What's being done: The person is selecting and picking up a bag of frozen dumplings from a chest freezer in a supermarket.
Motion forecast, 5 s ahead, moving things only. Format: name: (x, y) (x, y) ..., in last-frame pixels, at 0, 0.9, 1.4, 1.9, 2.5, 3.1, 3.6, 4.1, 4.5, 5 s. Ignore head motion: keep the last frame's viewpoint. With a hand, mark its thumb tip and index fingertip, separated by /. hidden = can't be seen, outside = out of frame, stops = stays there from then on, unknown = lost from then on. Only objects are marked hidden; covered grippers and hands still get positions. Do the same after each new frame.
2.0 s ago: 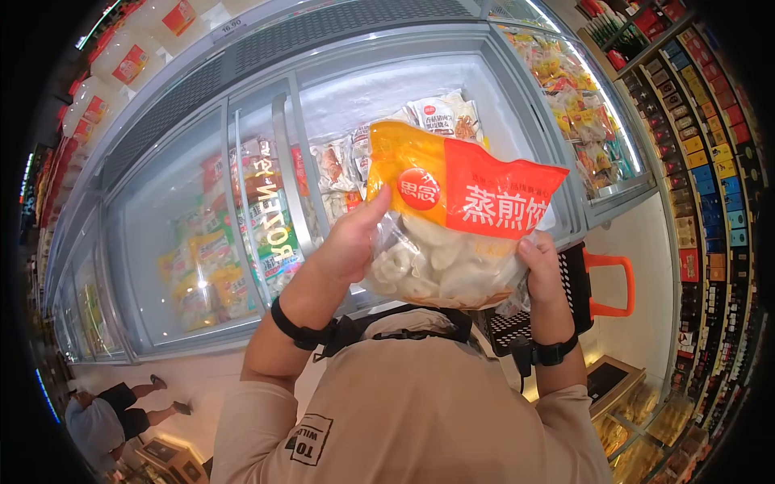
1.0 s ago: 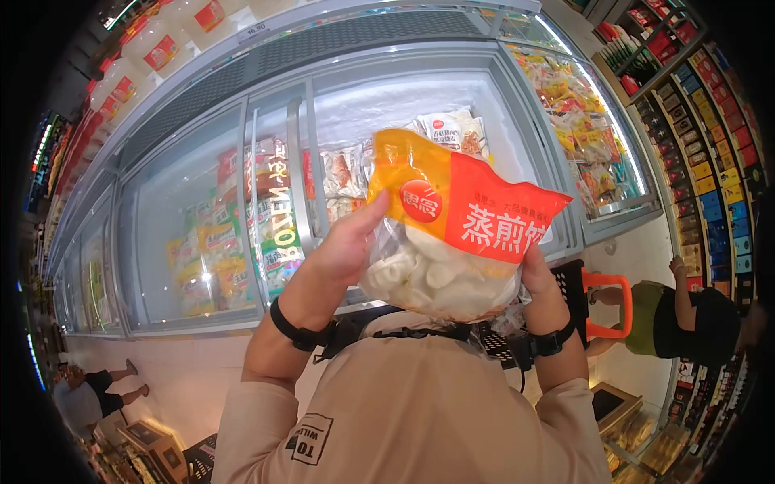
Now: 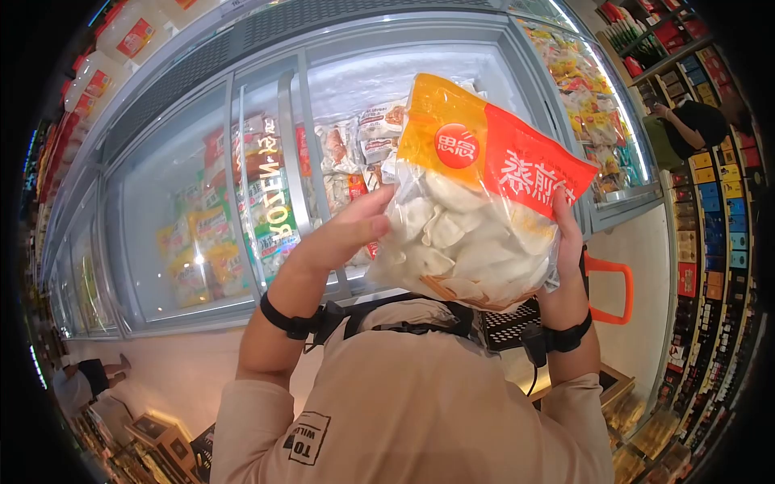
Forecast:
orange and red bag of frozen dumplings: (478, 197) (471, 218) (479, 208) (480, 195) (489, 220) (480, 227) (477, 210) (479, 211) (474, 201) (464, 198)
gray wiping cloth: (549, 278) (556, 274) (563, 221) (490, 236) (496, 213) (555, 265) (565, 264) (578, 261) (582, 248) (561, 229)
left hand: (391, 215)/(423, 192) (426, 246)/(433, 178) (439, 245)/(439, 171) (446, 248)/(446, 174) (442, 290)/(466, 234) (414, 304)/(441, 235) (396, 280)/(414, 213) (393, 267)/(412, 202) (414, 266)/(419, 199) (406, 269)/(425, 221)
right hand: (561, 186)/(524, 165) (565, 214)/(526, 192) (559, 240)/(581, 193) (490, 275)/(480, 253) (520, 244)/(509, 210) (584, 205)/(549, 188) (578, 177)/(549, 172) (583, 175)/(558, 168) (582, 156)/(557, 155) (573, 155)/(545, 210)

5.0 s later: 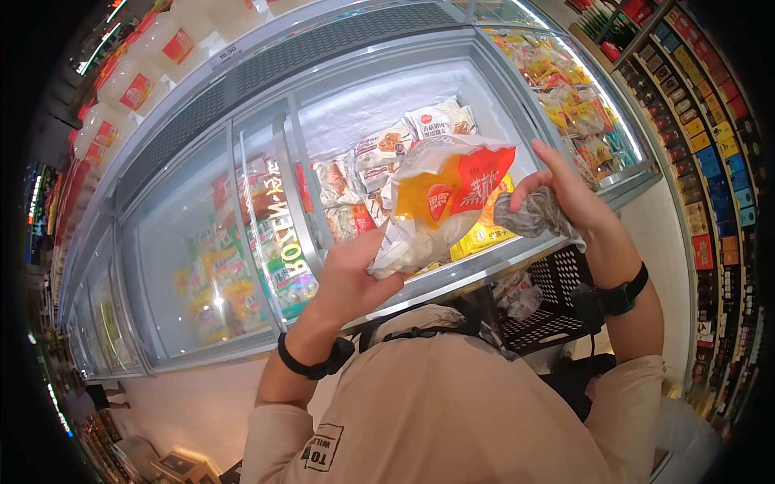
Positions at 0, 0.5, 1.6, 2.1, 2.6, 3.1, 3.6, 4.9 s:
orange and red bag of frozen dumplings: (438, 203) (440, 223) (452, 154) (452, 162) (454, 161) (443, 154) (439, 157) (441, 195)
gray wiping cloth: (535, 215) (530, 233) hidden hidden hidden hidden hidden (470, 71)
left hand: (396, 275)/(405, 228) (403, 284)/(405, 226) (426, 269)/(435, 235) (424, 272)/(434, 244) (425, 269)/(434, 243) (422, 255)/(430, 232) (413, 257)/(424, 239) (375, 232)/(424, 208)
right hand: (531, 143)/(517, 201) (473, 184)/(467, 202) (485, 66)/(501, 58) (474, 76)/(489, 71) (479, 78)/(493, 74) (468, 66)/(485, 63) (460, 67)/(476, 64) (473, 106)/(453, 91)

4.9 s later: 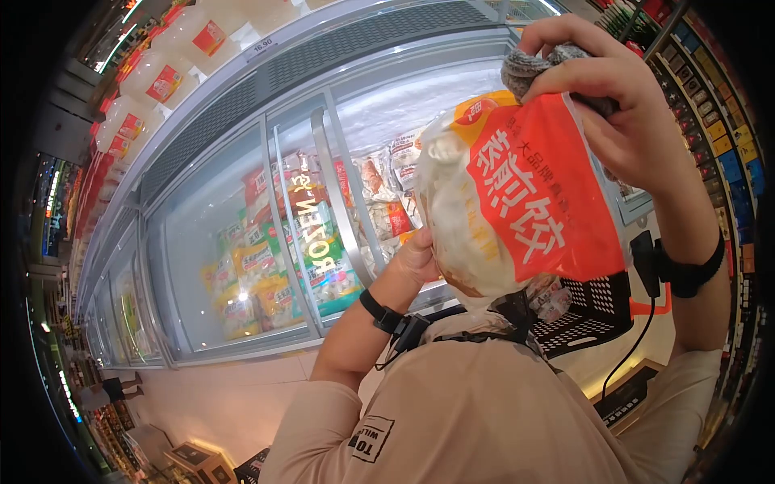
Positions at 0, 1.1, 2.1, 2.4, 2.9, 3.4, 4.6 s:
orange and red bag of frozen dumplings: (509, 194) (459, 136) (444, 159) (431, 160) (422, 174) (425, 180) (396, 261)
gray wiping cloth: (552, 75) (617, 158) (540, 127) (514, 123) (494, 137) (483, 188) (440, 287)
left hand: (433, 229)/(478, 206) (426, 214)/(428, 179) (443, 225)/(442, 197) (438, 212)/(446, 203) (437, 215)/(444, 215) (408, 202)/(404, 210) (378, 270)/(364, 286)
right hand: (554, 109)/(537, 92) (595, 149)/(573, 103) (511, 102)/(511, 105) (491, 93)/(493, 95) (474, 118)/(477, 121) (470, 174)/(471, 178) (428, 278)/(424, 274)

